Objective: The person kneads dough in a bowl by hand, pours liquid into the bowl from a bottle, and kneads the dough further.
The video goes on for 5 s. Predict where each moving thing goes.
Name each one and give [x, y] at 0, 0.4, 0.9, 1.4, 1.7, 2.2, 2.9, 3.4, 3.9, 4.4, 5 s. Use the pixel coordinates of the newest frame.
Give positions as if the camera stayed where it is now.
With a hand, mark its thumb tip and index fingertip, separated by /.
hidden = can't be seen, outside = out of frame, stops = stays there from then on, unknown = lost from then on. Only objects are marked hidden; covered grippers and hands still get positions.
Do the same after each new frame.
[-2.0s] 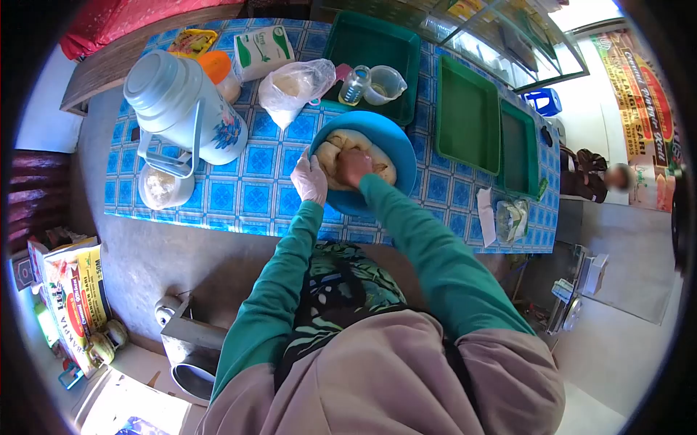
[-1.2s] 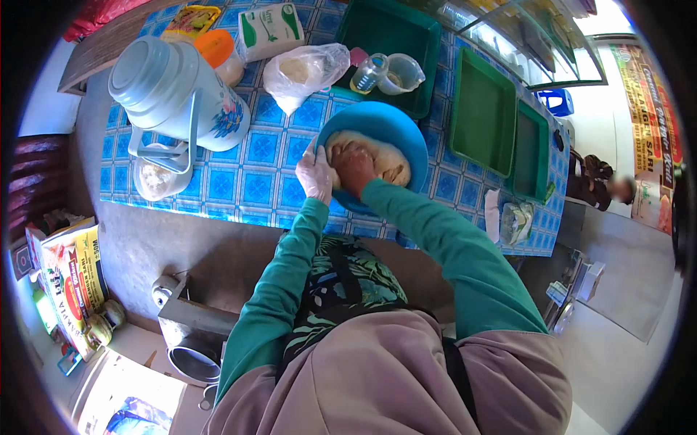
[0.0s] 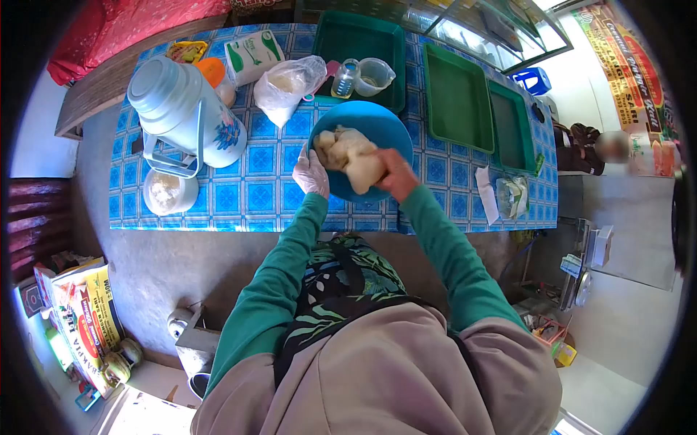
lump of pale dough: [351, 157] [356, 133] [353, 144] [351, 139] [344, 150] [354, 152] [352, 139] [374, 146] [352, 147] [356, 153] [353, 144]
right hand: [362, 173]/[360, 157] [342, 161]/[339, 138] [349, 156]/[346, 142] [352, 161]/[356, 150] [346, 153]/[348, 148] [406, 128]/[411, 125] [342, 164]/[337, 151] [374, 153]/[383, 134] [340, 149]/[348, 137] [375, 185]/[372, 177] [360, 153]/[364, 132]

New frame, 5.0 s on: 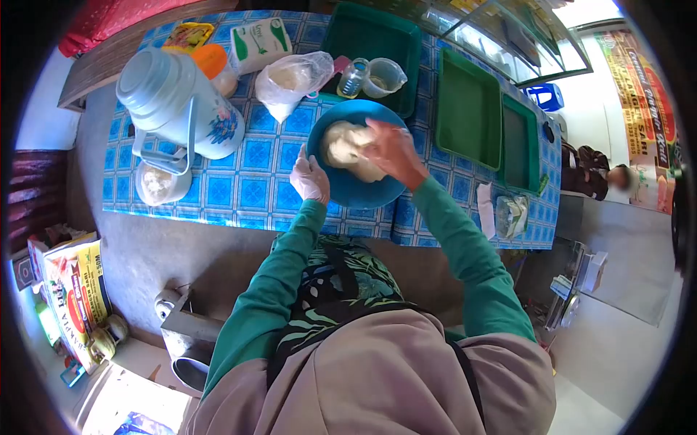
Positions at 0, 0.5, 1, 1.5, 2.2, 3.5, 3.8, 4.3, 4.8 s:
lump of pale dough: [354, 150] [355, 151] [357, 154] [349, 147] [354, 145] [373, 164] [353, 144] [351, 160] [350, 148]
right hand: [360, 162]/[366, 139] [336, 136]/[338, 131] [387, 181]/[372, 159] [341, 159]/[345, 154] [344, 152]/[350, 141] [388, 174]/[389, 171] [349, 164]/[351, 160] [359, 149]/[367, 137] [336, 173]/[331, 164]

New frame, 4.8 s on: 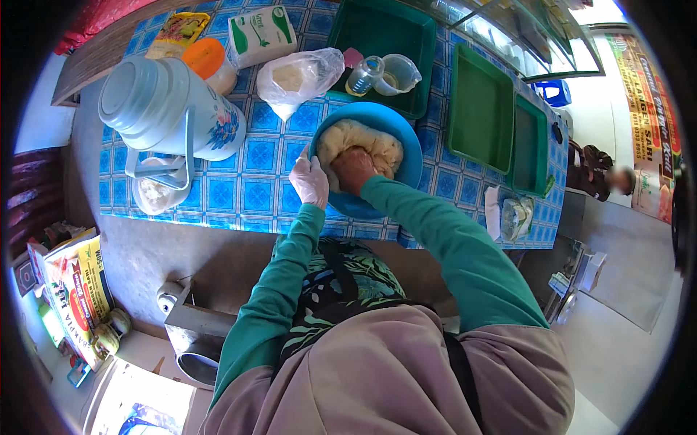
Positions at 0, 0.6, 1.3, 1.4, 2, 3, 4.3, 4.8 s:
lump of pale dough: [359, 150] [373, 161] [351, 159] [373, 168] [362, 165] stops
small piece of dough: hidden hidden hidden hidden hidden [493, 167] hidden [369, 141]
right hand: [344, 176]/[339, 167] [389, 181]/[391, 158] [350, 155]/[350, 139] [377, 171]/[377, 158] [368, 182]/[359, 173] [481, 184]/[495, 167] [280, 79]/[285, 76] [365, 131]/[354, 132]

